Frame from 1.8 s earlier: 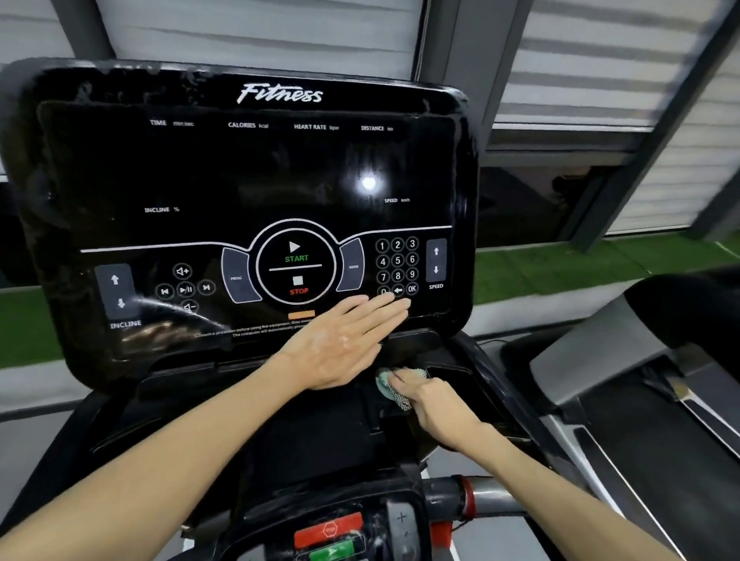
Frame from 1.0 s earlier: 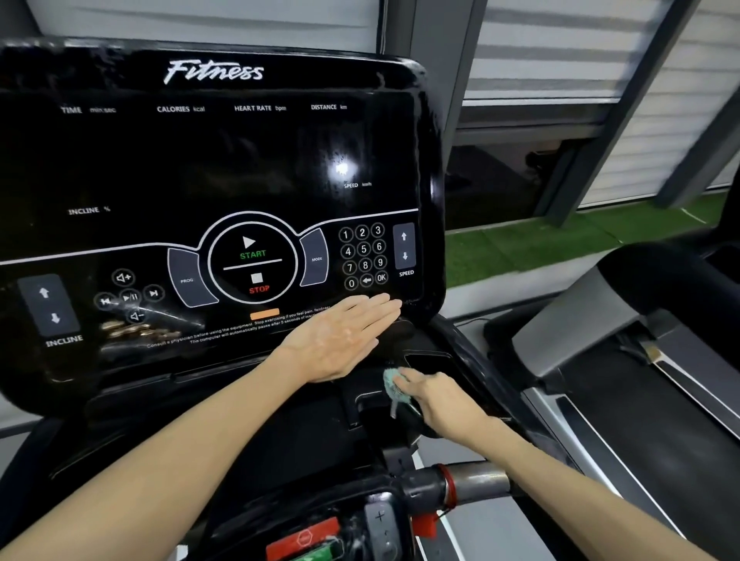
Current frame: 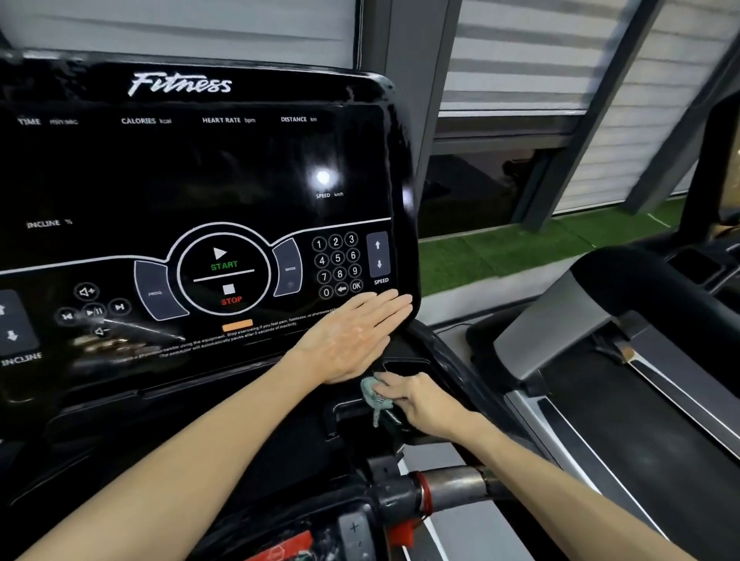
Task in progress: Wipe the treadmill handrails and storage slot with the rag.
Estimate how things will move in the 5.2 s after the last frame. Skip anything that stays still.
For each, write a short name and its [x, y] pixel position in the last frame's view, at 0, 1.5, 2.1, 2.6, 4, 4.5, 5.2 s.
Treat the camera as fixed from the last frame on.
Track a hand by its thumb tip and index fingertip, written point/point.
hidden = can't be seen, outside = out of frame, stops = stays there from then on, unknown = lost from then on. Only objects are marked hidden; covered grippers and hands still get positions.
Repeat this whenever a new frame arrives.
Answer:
green cleaning rag: [375, 396] [410, 419] [420, 427] [415, 423] [427, 428] [389, 422] [394, 429]
right hand: [397, 395]/[373, 382] [421, 440]/[396, 409] [429, 423]/[402, 420] [422, 429]/[399, 415] [455, 432]/[423, 447] [404, 447]/[382, 446] [405, 437]/[384, 437]

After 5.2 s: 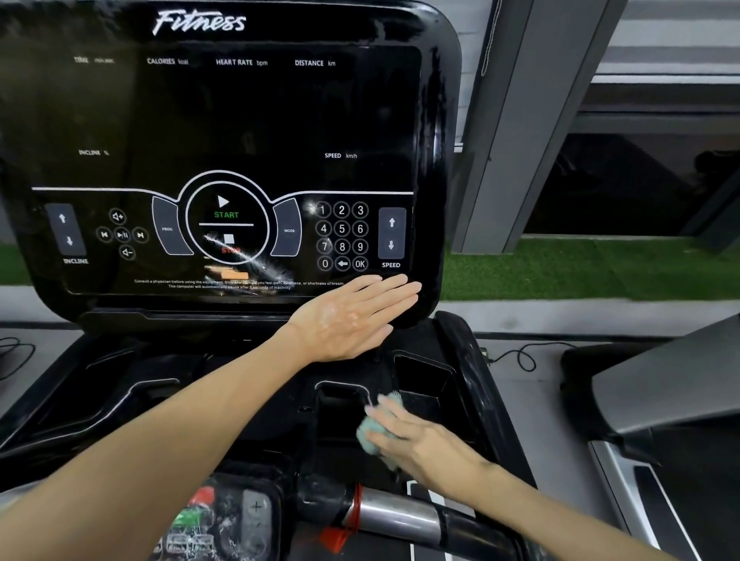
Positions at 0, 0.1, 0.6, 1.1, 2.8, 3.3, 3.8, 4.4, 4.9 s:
green cleaning rag: [376, 427] [366, 401] [327, 393] [369, 415] hidden [421, 349] [423, 349] [426, 348] [443, 312]
right hand: [382, 441]/[364, 431] [360, 417]/[349, 395] [347, 402]/[316, 370] [381, 409]/[367, 375] [417, 316]/[414, 310] [427, 356]/[424, 341] [430, 318]/[421, 313] [436, 351]/[421, 340] [446, 313]/[444, 306]

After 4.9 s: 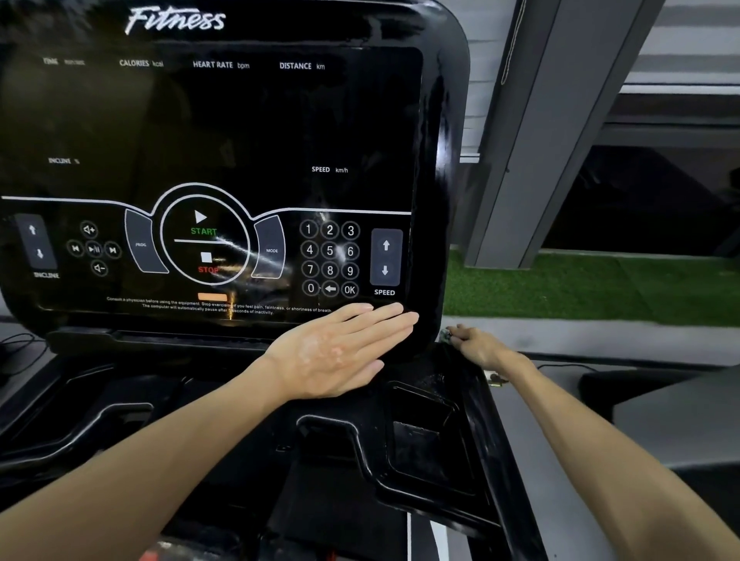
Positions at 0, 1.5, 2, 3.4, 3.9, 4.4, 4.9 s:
green cleaning rag: [447, 337] [461, 382] [487, 453] outside outside [466, 400] [500, 485]
right hand: [451, 339]/[449, 330] [491, 404]/[466, 367] [521, 498]/[477, 457] outside/[516, 551] outside [485, 421]/[461, 382] [526, 519]/[488, 461]

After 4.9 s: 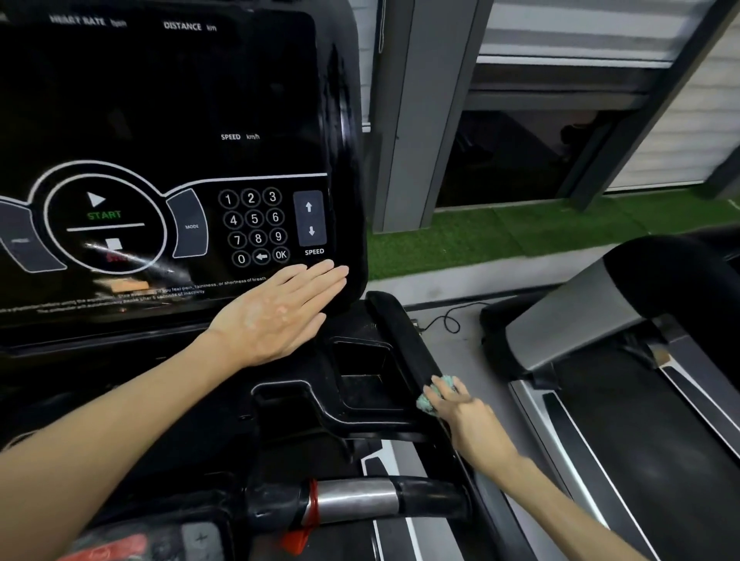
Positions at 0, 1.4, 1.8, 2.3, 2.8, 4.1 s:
green cleaning rag: [435, 396] [409, 308] [386, 246] [322, 207] [311, 241] [400, 299]
left hand: [322, 311]/[337, 270] [405, 304]/[399, 260] [377, 289]/[382, 209] [284, 145]/[311, 157] [309, 161]/[274, 105] [365, 252]/[369, 200]
right hand: [456, 413]/[423, 381] [432, 288]/[404, 271] [409, 224]/[376, 205] [367, 253]/[344, 233] [339, 243]/[346, 170] [406, 306]/[402, 301]

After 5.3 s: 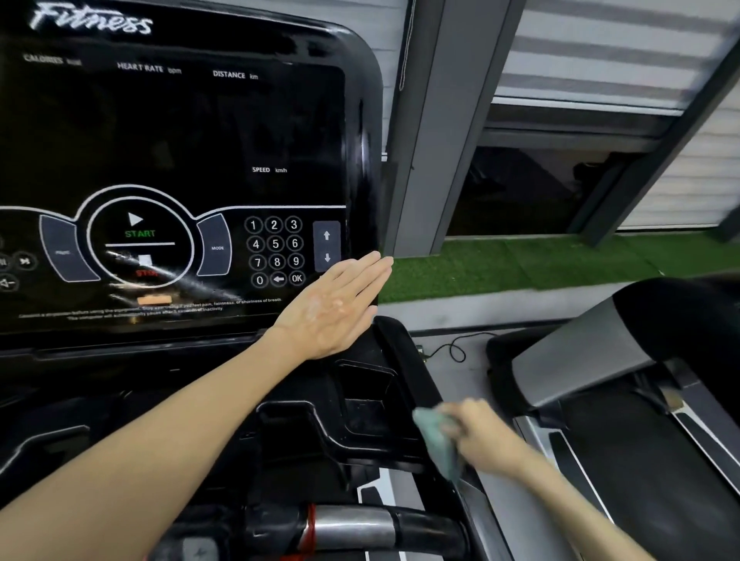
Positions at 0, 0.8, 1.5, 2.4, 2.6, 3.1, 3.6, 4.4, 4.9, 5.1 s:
green cleaning rag: [438, 440] hidden hidden [334, 379] [332, 404] [393, 433] [396, 446] [432, 327] [380, 264] [361, 242]
left hand: [375, 302]/[381, 259] [373, 301]/[381, 261] [375, 298]/[380, 259] [375, 298]/[380, 259] [376, 300]/[382, 260] [375, 299]/[380, 259] [373, 300]/[379, 260] [423, 297]/[435, 273] [368, 248]/[354, 243] [350, 235]/[342, 199]
right hand: [436, 418]/[436, 434] [368, 327]/[363, 322] [375, 349]/[357, 339] [355, 392]/[330, 364] [365, 425]/[330, 393] [433, 459]/[384, 429] [438, 468]/[387, 457] [442, 320]/[434, 303] [396, 225]/[387, 230] [372, 196]/[357, 203]

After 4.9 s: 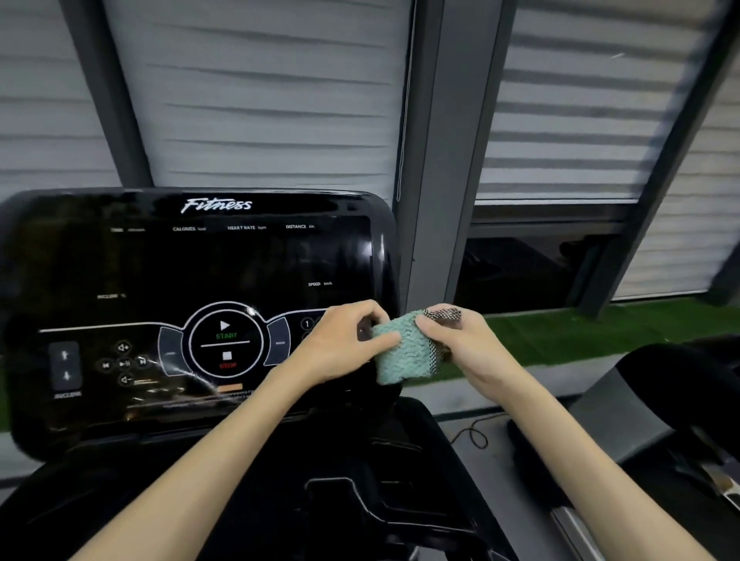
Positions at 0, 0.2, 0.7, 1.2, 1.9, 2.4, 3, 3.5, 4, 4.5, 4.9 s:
green cleaning rag: [408, 348] [395, 334] [368, 341] [357, 340] [361, 351] [336, 353] [339, 347] [348, 340] [324, 367] [334, 376] [322, 375]
left hand: [399, 337]/[389, 334] [389, 329]/[381, 306] [357, 316]/[361, 309] [313, 299]/[325, 280] [315, 356]/[325, 325] [303, 332]/[307, 330] [254, 320]/[281, 328] [276, 323]/[307, 289] [288, 358]/[288, 287] [283, 362]/[277, 298] [252, 366]/[260, 329]
right hand: [417, 320]/[410, 323] [400, 302]/[388, 306] [370, 314]/[367, 295] [405, 325]/[399, 317] [397, 284]/[387, 278] [408, 294]/[396, 300] [402, 306]/[394, 315] [416, 256]/[406, 262] [411, 346]/[403, 308] [401, 322]/[398, 307] [398, 352]/[391, 345]

